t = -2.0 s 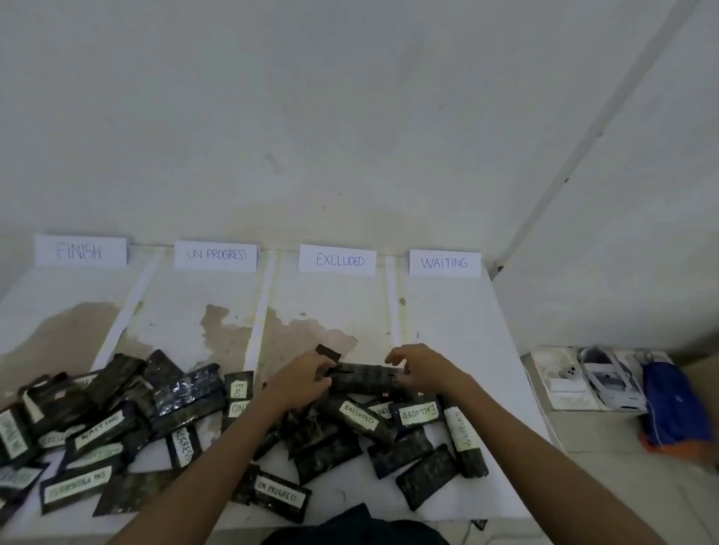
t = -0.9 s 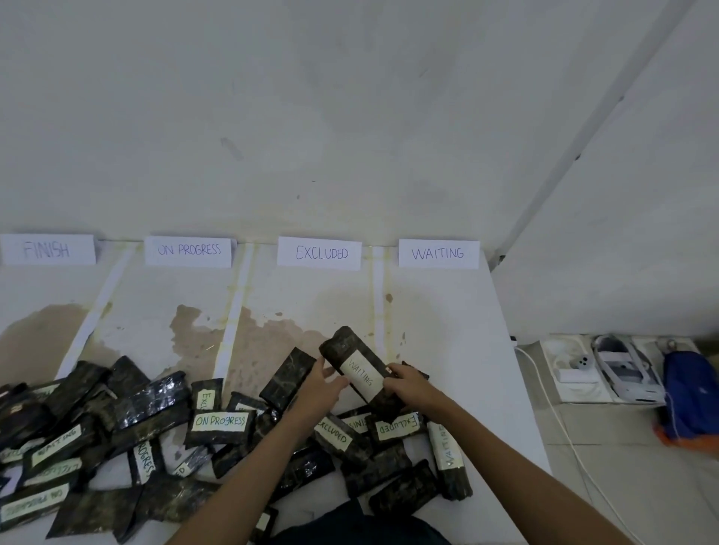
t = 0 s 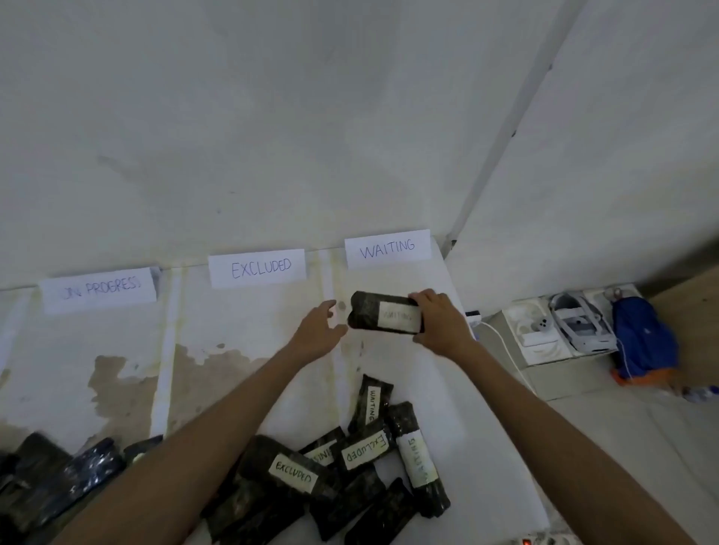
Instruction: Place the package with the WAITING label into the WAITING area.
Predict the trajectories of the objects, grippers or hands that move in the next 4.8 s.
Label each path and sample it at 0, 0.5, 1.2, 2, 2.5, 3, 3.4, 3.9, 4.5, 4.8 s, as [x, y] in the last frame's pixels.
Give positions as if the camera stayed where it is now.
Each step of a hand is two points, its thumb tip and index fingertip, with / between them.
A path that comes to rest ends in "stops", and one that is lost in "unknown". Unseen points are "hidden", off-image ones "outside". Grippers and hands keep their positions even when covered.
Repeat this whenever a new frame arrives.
thick black WAITING package: [388, 314] [415, 283] stops
rolled black WAITING package: [418, 458] [418, 458] [418, 458] [415, 448] [406, 410] [403, 388] [437, 322] [434, 312] stops
left hand: [346, 322]/[333, 298] [371, 292]/[370, 267] [382, 353]/[382, 326] [369, 448]/[369, 414] [395, 454]/[388, 400] [388, 414]/[392, 375] [407, 337]/[397, 307] [399, 332]/[395, 306] [359, 403]/[355, 377] [356, 444]/[357, 416]
right hand: [414, 339]/[412, 298] [440, 292]/[429, 266] [423, 339]/[416, 304] [399, 458]/[418, 417] [391, 403]/[399, 408] [422, 407]/[407, 374] [453, 333]/[446, 311] [450, 319]/[440, 296] [406, 384]/[397, 361] [375, 406]/[390, 392]

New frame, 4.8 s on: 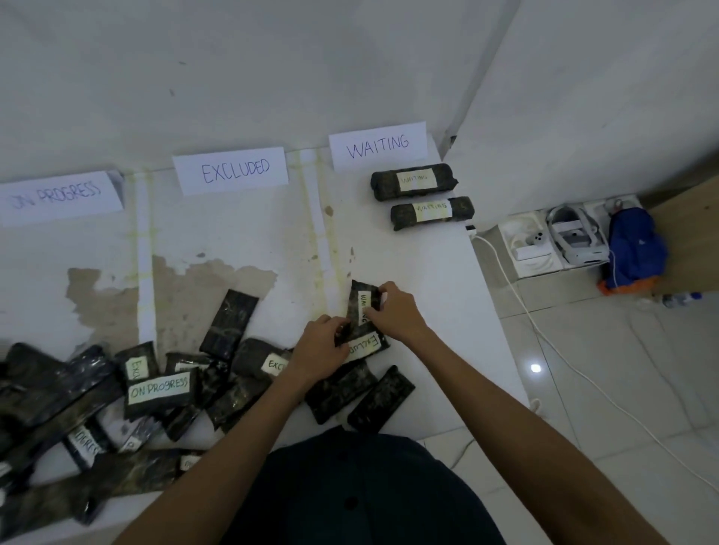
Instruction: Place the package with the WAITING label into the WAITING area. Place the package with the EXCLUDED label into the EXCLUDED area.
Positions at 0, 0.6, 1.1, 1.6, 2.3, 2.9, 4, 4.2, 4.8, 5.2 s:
small flat black WAITING package: [363, 307] [335, 289] [337, 235] [347, 193] stops
small flat black EXCLUDED package: [361, 346] [361, 346] [361, 346] [361, 346] [361, 346] [359, 349] [260, 235] [274, 215] [280, 211] [280, 211]
left hand: [347, 345]/[347, 320] [309, 316]/[314, 270] [321, 254]/[319, 222] [338, 212]/[331, 180] [339, 260]/[338, 233] [340, 347]/[340, 315] [254, 261]/[245, 225] [265, 237]/[262, 202] [244, 265]/[237, 234] [245, 336]/[223, 308]
right hand: [365, 309]/[380, 297] [348, 310]/[341, 255] [355, 257]/[365, 218] [374, 272]/[372, 260] [381, 281]/[374, 269] [369, 356]/[362, 328] [290, 296]/[302, 277] [292, 293]/[299, 274] [290, 290]/[292, 271] [274, 314]/[275, 298]

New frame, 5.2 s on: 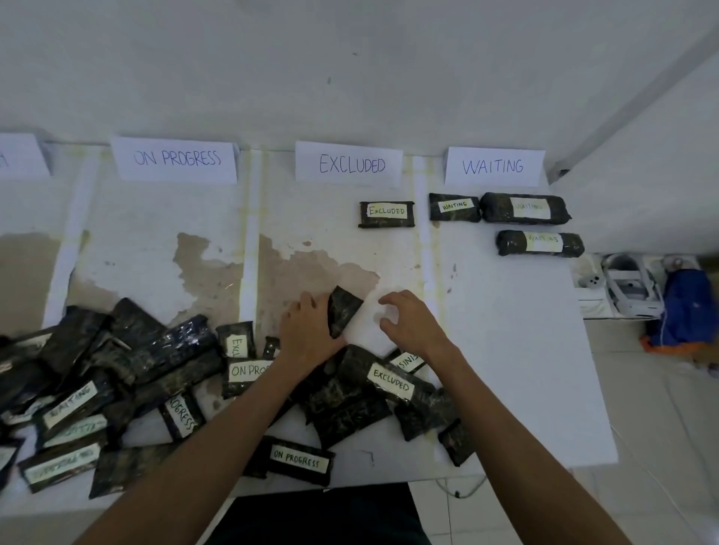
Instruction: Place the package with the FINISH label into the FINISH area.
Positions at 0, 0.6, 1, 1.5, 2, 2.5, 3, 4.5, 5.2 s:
flat black FINISH package: [337, 312] [317, 307] [291, 302] [246, 327] [119, 289] [10, 225] [14, 197] stops
flat black FINISH package: hidden [12, 371] [12, 371] [12, 371] [12, 371] [12, 371] [12, 371] outside outside
left hand: [346, 334]/[324, 300] [310, 321]/[315, 310] [271, 306]/[287, 279] [219, 319]/[216, 293] [38, 328]/[33, 298] outside outside outside outside
right hand: [382, 318]/[380, 300] [324, 319]/[340, 296] [306, 324]/[309, 253] [269, 337]/[249, 306] [132, 309]/[136, 271] [18, 242]/[34, 212] [24, 213]/[38, 186] [0, 328]/outside outside

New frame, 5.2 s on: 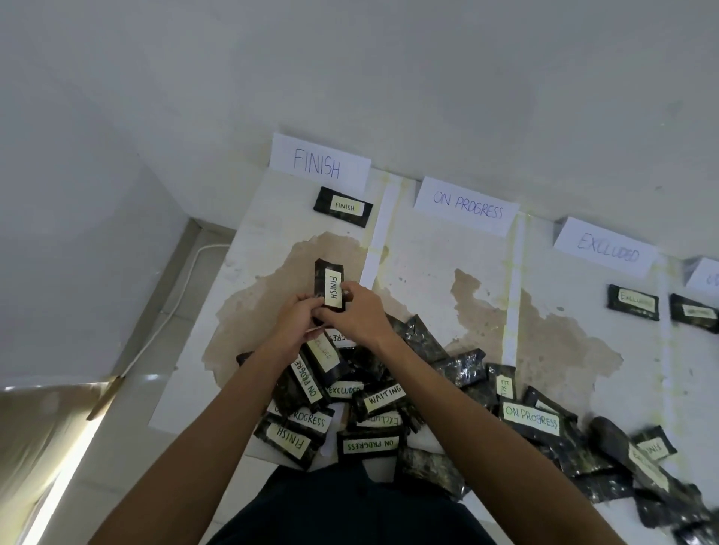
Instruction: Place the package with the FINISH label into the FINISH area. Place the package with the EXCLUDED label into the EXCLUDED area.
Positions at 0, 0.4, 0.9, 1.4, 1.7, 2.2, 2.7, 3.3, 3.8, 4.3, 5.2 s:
flat black FINISH package: [330, 288] [289, 216] [282, 201] [288, 202] [288, 199] [286, 194] stops
flat black EXCLUDED package: [325, 355] [325, 355] [325, 355] [325, 355] [325, 355] [325, 355] [313, 342] [382, 311] [528, 315] [571, 277] [576, 281]
left hand: [320, 300]/[321, 299] [276, 238]/[265, 227] [270, 218]/[265, 190] [275, 215]/[267, 189] [274, 219]/[269, 188] [284, 289]/[290, 272] [299, 347]/[304, 323] [344, 317]/[340, 289] [484, 320]/[486, 292] [540, 299]/[545, 270] [574, 396]/[575, 376]
right hand: [316, 312]/[329, 292] [287, 237]/[296, 207] [286, 216]/[285, 184] [335, 220]/[327, 201] [332, 222]/[327, 199] [324, 298]/[315, 284] [316, 362]/[323, 321] [382, 341]/[390, 299] [537, 339]/[533, 304] [583, 293]/[574, 268] [614, 399]/[599, 374]

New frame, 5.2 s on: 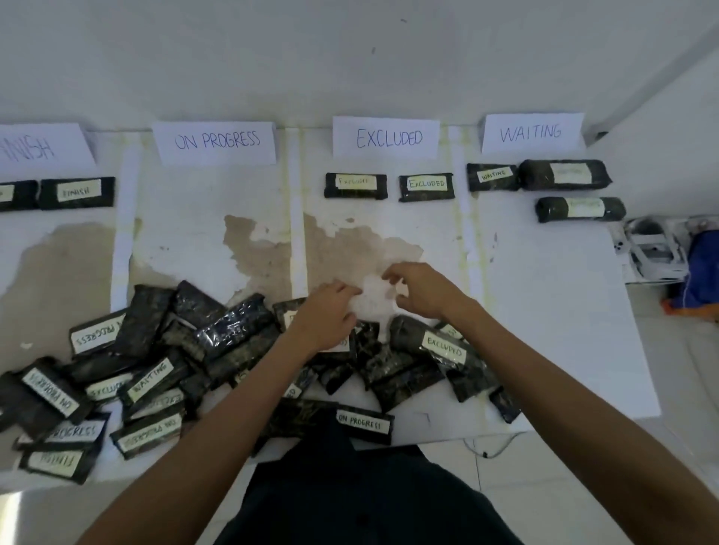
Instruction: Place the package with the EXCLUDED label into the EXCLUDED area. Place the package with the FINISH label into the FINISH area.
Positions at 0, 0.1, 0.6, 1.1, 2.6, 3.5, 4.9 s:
rolled black EXCLUDED package: [437, 344] [437, 344] [433, 343] [434, 282] [418, 219] stops
small black FINISH package: [449, 331] [449, 331] [449, 331] [449, 331] [441, 317] [229, 306] [71, 226]
left hand: [352, 310]/[358, 288] [354, 328]/[361, 306] [354, 344]/[362, 319] [384, 298]/[385, 263] [413, 328]/[407, 302] [216, 327]/[219, 291] [47, 249]/[56, 214]
right hand: [398, 297]/[385, 277] [405, 322]/[395, 296] [442, 364]/[440, 325] [452, 305]/[447, 272] [449, 321]/[447, 303] [242, 311]/[257, 291] [129, 354]/[116, 309]

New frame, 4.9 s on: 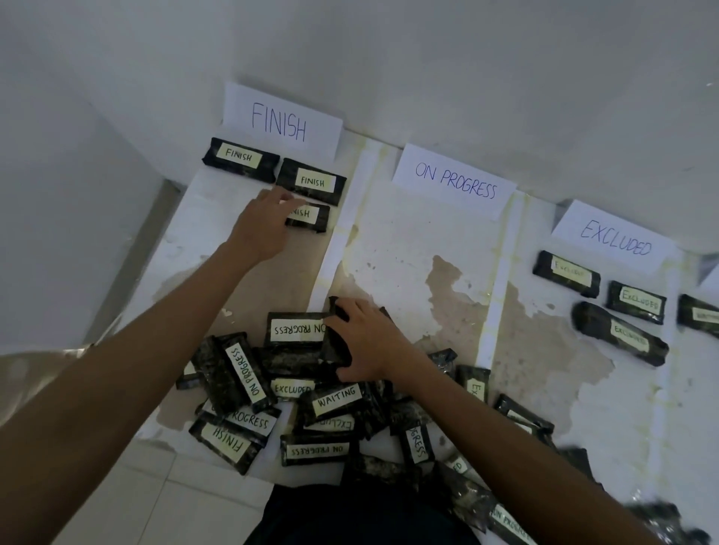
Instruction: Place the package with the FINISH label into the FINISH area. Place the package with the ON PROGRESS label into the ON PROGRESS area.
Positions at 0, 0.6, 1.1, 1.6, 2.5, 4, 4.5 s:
wide black FINISH package: [340, 331] [385, 288] [374, 285] [291, 286] [226, 197] stops
flat black ON PROGRESS package: [298, 329] [298, 329] [298, 329] [298, 329] [295, 331] [384, 211] [397, 203]
left hand: [279, 230]/[299, 200] [355, 303]/[351, 272] [354, 298]/[349, 254] [293, 310]/[291, 259] [217, 225]/[230, 181] [371, 225]/[383, 190] [378, 207]/[397, 183]
right hand: [335, 369]/[327, 315] [408, 287]/[404, 279] [387, 313]/[399, 267] [294, 310]/[315, 260] [296, 328]/[285, 296] [384, 287]/[396, 281] [378, 317]/[385, 295]

